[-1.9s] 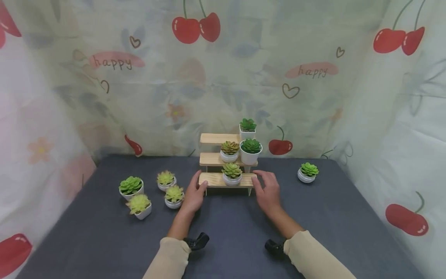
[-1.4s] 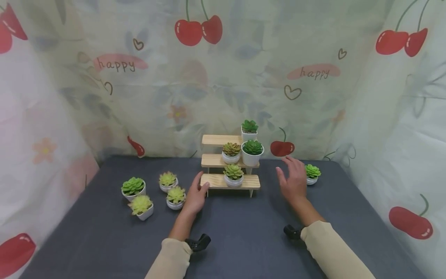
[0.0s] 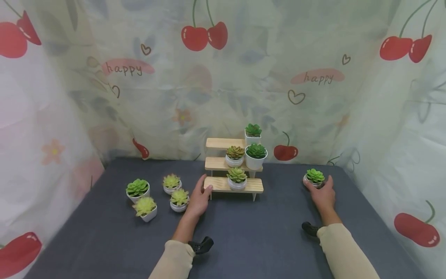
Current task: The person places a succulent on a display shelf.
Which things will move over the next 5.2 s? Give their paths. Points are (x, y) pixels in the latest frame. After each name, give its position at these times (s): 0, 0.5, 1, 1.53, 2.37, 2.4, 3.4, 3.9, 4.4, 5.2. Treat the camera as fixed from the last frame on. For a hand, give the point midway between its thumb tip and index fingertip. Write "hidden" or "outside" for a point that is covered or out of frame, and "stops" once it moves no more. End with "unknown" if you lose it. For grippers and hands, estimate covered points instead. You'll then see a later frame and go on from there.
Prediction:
bright green succulent in round ribbed white pot: (314, 178) (314, 179) (312, 181) (308, 185) (294, 185) (293, 185) (272, 181) (263, 180) (258, 179) (258, 179)
right hand: (316, 177) (312, 179) (311, 181) (306, 185) (292, 184) (291, 184) (270, 181) (263, 179) (258, 178) (259, 179)

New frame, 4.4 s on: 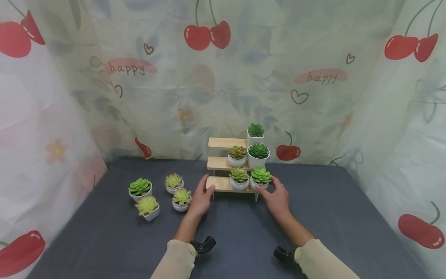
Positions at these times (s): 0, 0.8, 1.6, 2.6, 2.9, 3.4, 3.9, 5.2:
left hand: (212, 177) (212, 177) (211, 177) (211, 181) (211, 182) (182, 189) (151, 195) (149, 209)

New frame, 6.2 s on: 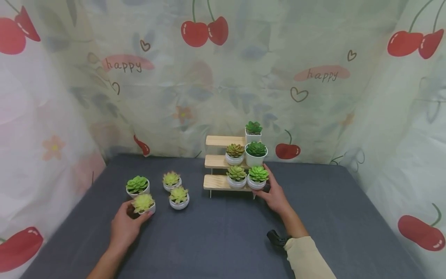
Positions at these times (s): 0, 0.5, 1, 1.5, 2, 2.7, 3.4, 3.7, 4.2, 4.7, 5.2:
pale green succulent in square white pot: (144, 205) (144, 199) (160, 194) (191, 188) (203, 185) (209, 179) (214, 175) stops
left hand: (146, 205) (147, 198) (163, 192) (192, 188) (205, 184) (211, 177) (211, 173) (211, 172) (209, 170) (206, 177) (194, 182)

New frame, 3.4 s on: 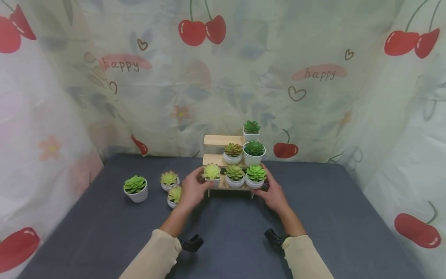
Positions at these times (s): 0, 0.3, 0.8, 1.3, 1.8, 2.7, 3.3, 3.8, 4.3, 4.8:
yellow-green succulent in round white pot: (174, 197) (174, 197) (174, 197) (174, 197) (174, 197) (174, 197) (179, 196) (179, 195) (183, 197) (186, 196)
left hand: (209, 172) (209, 171) (207, 170) (204, 176) (192, 181) (174, 193) (177, 196) (178, 195) (181, 196) (186, 196)

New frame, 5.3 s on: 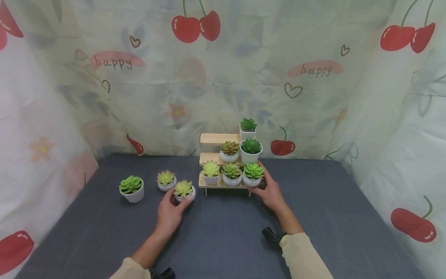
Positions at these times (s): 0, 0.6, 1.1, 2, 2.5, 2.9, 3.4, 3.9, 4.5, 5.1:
yellow-green succulent in round white pot: (184, 191) (185, 186) (184, 178) (187, 162) (189, 153) (196, 146) (202, 148) (203, 150) (205, 150) (207, 151)
left hand: (186, 190) (186, 185) (186, 177) (188, 161) (191, 152) (198, 146) (203, 148) (201, 150) stops

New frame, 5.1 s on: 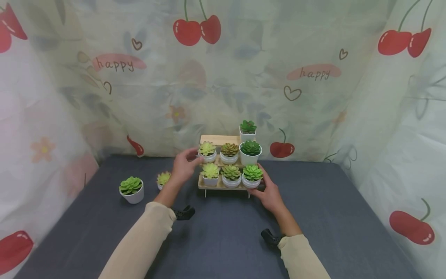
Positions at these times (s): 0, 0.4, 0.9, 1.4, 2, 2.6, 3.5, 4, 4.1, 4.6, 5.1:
left hand: (202, 153) (202, 152) (199, 151) (182, 161) (173, 177) (166, 184) (165, 181) (165, 178) (165, 178) (168, 177) (169, 173)

